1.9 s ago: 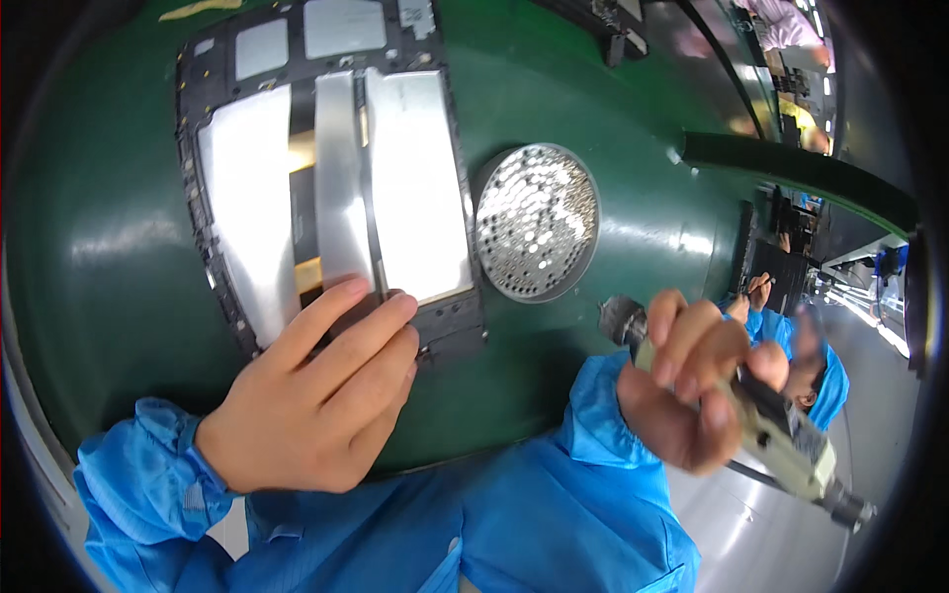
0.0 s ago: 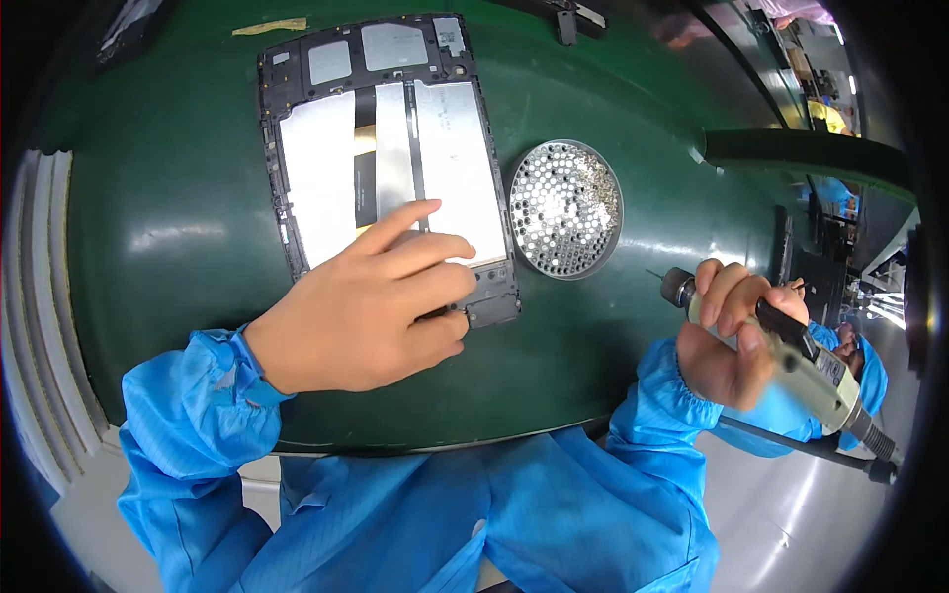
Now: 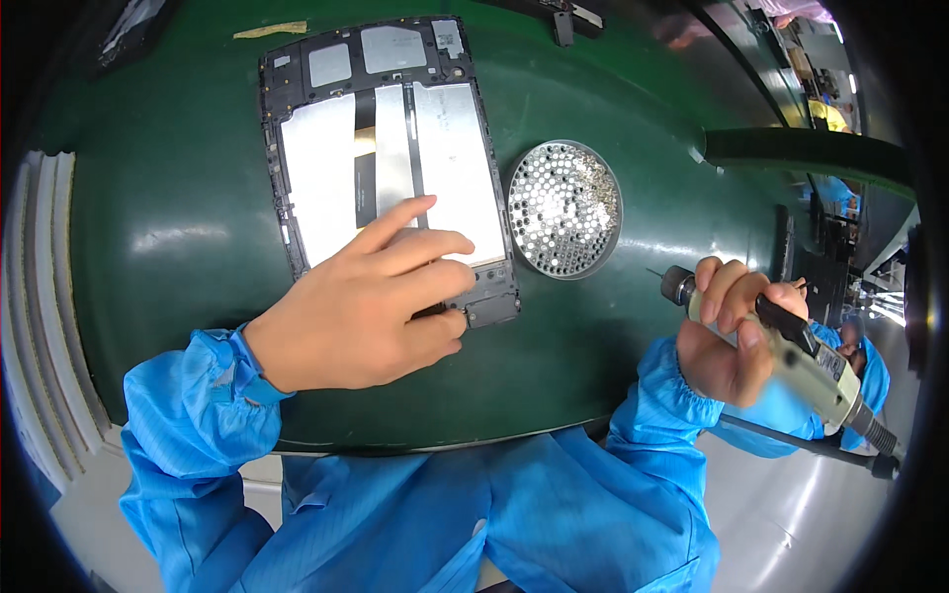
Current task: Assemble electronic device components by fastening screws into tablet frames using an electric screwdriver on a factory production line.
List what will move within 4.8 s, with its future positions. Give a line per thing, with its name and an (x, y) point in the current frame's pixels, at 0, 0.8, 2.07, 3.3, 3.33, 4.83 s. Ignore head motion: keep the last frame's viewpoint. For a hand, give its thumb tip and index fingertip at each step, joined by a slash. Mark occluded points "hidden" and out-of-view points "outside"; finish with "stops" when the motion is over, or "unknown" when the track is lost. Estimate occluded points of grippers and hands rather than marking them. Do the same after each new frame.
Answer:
pale green electric screwdriver: (786, 360) (787, 337) (781, 323) (789, 349) (788, 344) (753, 289)
black tablet frame with silver panel: (385, 170) (345, 111) outside outside outside hidden
black tablet frame with silver panel: (549, 9) (549, 9) outside (338, 183) (339, 179) (342, 188)
left hand: (441, 345)/(440, 327) (365, 284)/(365, 208) outside (377, 384)/(406, 353) (380, 384)/(408, 353) (407, 358)/(419, 343)
right hand: (749, 342)/(785, 286) (746, 309)/(772, 269) (730, 287)/(757, 255) (731, 325)/(767, 269) (726, 320)/(764, 264) (681, 268)/(712, 216)

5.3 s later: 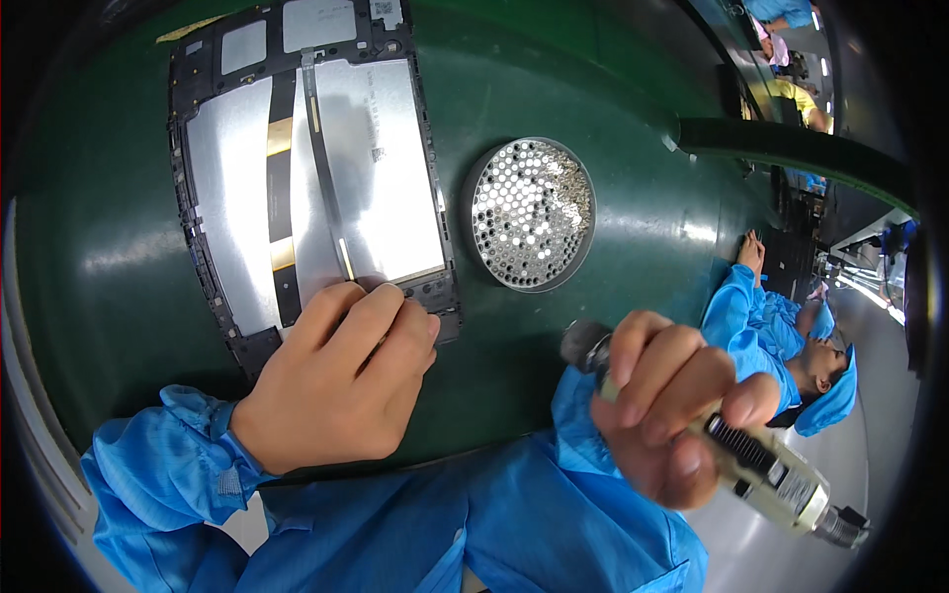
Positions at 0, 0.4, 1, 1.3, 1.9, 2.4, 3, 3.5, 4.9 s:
pale green electric screwdriver: (734, 449) (691, 472) (666, 458) (657, 452) (648, 456) (748, 309) (741, 285) (769, 364) (683, 462)
black tablet frame with silver panel: (308, 175) (305, 183) (307, 187) (305, 188) (299, 190) (318, 162) (328, 154) (321, 160) (305, 175)
left hand: (407, 355)/(424, 327) (429, 355)/(411, 329) (419, 352)/(413, 328) (421, 354)/(416, 328) (408, 360)/(407, 326) (393, 354)/(438, 325) (396, 348)/(445, 325) (372, 365)/(407, 341) (404, 360)/(409, 335)
right hand: (685, 459)/(755, 397) (611, 482)/(688, 430) (580, 458)/(643, 406) (566, 447)/(620, 388) (544, 437)/(586, 383) (693, 301)/(736, 243) (674, 266)/(710, 220) (720, 352)/(774, 289) (570, 456)/(624, 398)

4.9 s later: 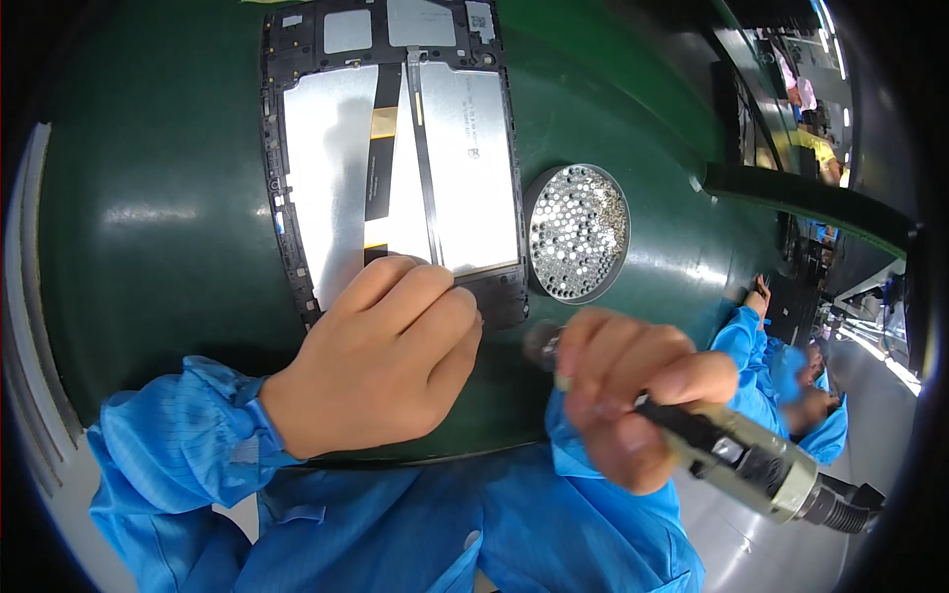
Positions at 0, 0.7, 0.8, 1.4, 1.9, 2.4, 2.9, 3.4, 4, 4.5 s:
pale green electric screwdriver: (712, 442) (749, 380) (748, 379) (740, 373) (747, 362) (744, 347) (774, 347) (752, 308) (749, 307) (786, 382)
black tablet frame with silver panel: (396, 160) (448, 161) (453, 162) (450, 168) (422, 124) outside outside stops
left hand: (445, 354)/(456, 329) (424, 339)/(445, 325) (426, 340)/(450, 323) (424, 348)/(440, 332) (375, 304)/(417, 277) outside (456, 156)/(492, 126) (456, 158)/(498, 127) (455, 156)/(496, 125) (503, 181)/(538, 127)
right hand: (614, 440)/(667, 385) (698, 356)/(733, 322) (695, 357)/(731, 323) (690, 354)/(721, 319) (702, 335)/(731, 305) (699, 312)/(730, 285) (736, 324)/(760, 280) (704, 301)/(738, 248) (701, 289)/(731, 254) (753, 378)/(795, 330)

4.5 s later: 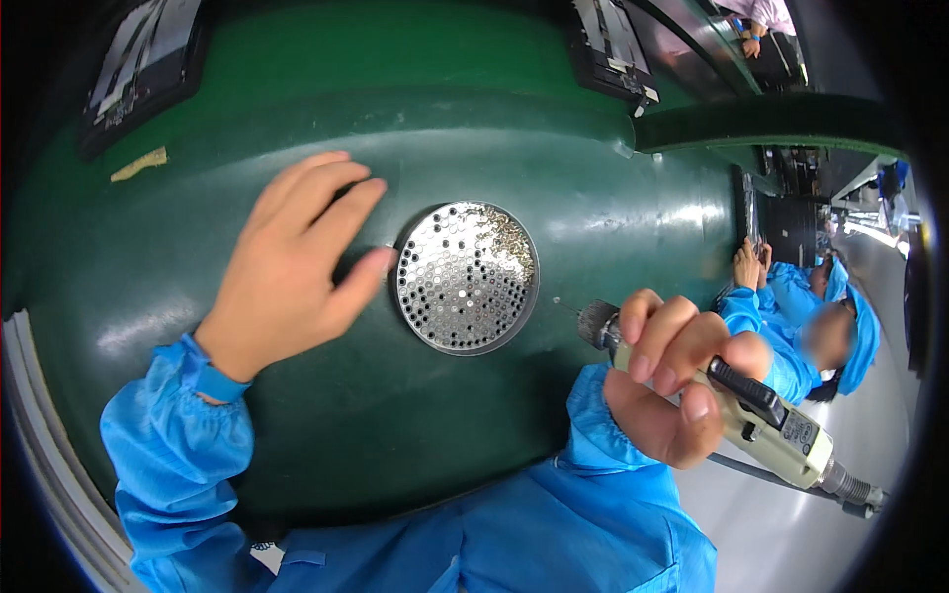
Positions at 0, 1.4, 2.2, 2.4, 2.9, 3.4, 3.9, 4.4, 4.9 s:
pale green electric screwdriver: (741, 415) (752, 346) (759, 334) (761, 330) (757, 328) (760, 324) (763, 320) (761, 318) (772, 306)
left hand: (370, 257)/(380, 190) (470, 272)/(456, 202) (486, 315)/(450, 218) (509, 317)/(464, 220) (503, 307)/(469, 208) (505, 339)/(483, 240) (511, 359)/(498, 271) (523, 339)/(510, 254) (504, 353)/(507, 266)
right hand: (695, 414)/(748, 341) (684, 320)/(724, 279) unknown

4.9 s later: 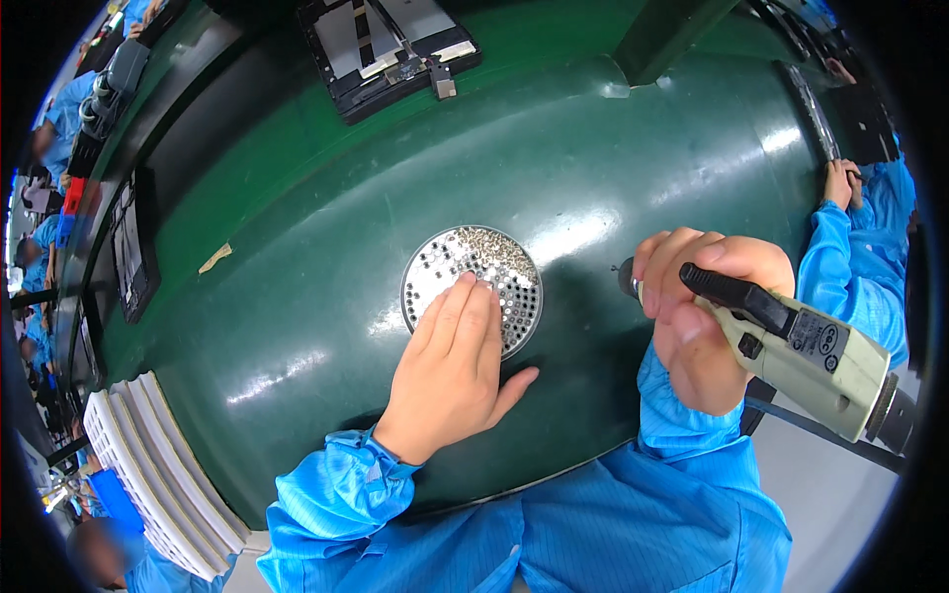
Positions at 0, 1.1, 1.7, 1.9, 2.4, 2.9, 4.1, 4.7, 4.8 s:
pale green electric screwdriver: (765, 335) (788, 252) (762, 256) (757, 285) (728, 305) (706, 325) (484, 458) (394, 456) (394, 458)
black tablet frame with silver panel: (385, 42) (291, 50) (220, 366) (219, 380) (241, 352) (262, 337) (312, 313) (327, 313) (327, 314)
left hand: (519, 369)/(494, 297) (311, 130)/(315, 94) (320, 412)/(292, 366) (339, 426)/(334, 386) (377, 403)/(372, 382) (376, 407)/(371, 398) (419, 408)/(425, 385) (427, 402)/(423, 386) (427, 403)/(423, 387)
right hand: (677, 305)/(710, 234) (679, 254)/(709, 190) (664, 257)/(678, 187) (657, 277)/(675, 210) (644, 292)/(658, 221) (641, 315)/(649, 232) (473, 467)/(496, 420) (403, 459)/(395, 428) (403, 459)/(394, 429)

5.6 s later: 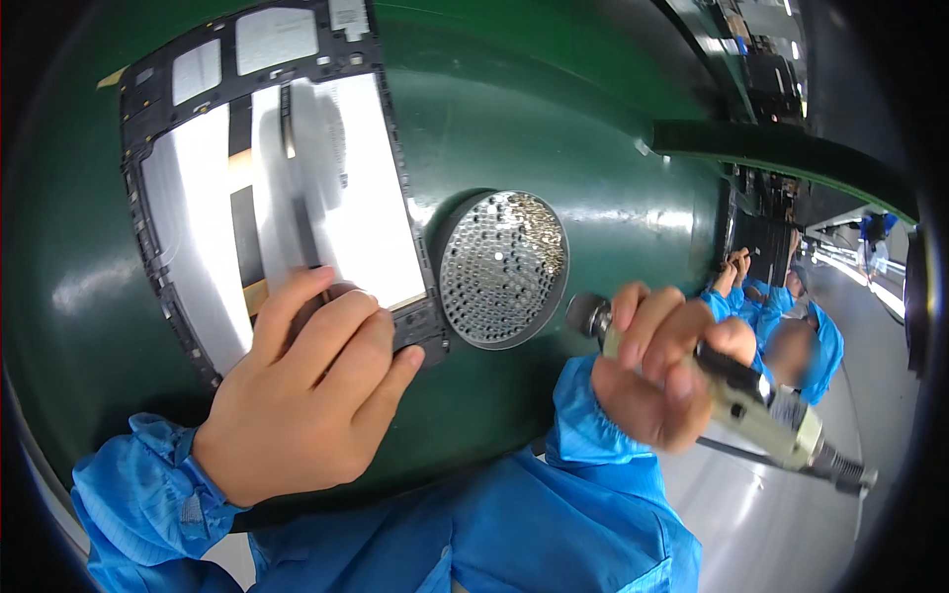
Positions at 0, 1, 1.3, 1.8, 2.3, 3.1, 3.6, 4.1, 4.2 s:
pale green electric screwdriver: (734, 397) (704, 321) (724, 358) (655, 449) (620, 462) (584, 497) (728, 419) (723, 348) (722, 347)
black tablet frame with silver panel: (277, 190) (305, 184) (317, 181) (336, 177) (329, 184) (310, 190) stops
left hand: (376, 383)/(405, 358) (394, 364)/(417, 338) (377, 371)/(404, 347) (417, 358)/(432, 340) (409, 363)/(413, 348) (394, 382)/(395, 374) (364, 372)/(378, 352) (392, 395)/(407, 368) (387, 391)/(399, 362)
right hand: (685, 388)/(739, 330) (644, 302)/(683, 257) (688, 357)/(735, 305) (594, 477)/(628, 432) (535, 496)/(591, 432) (472, 485)/(535, 446) (680, 410)/(734, 361) (696, 333)/(726, 292) (693, 333)/(725, 292)

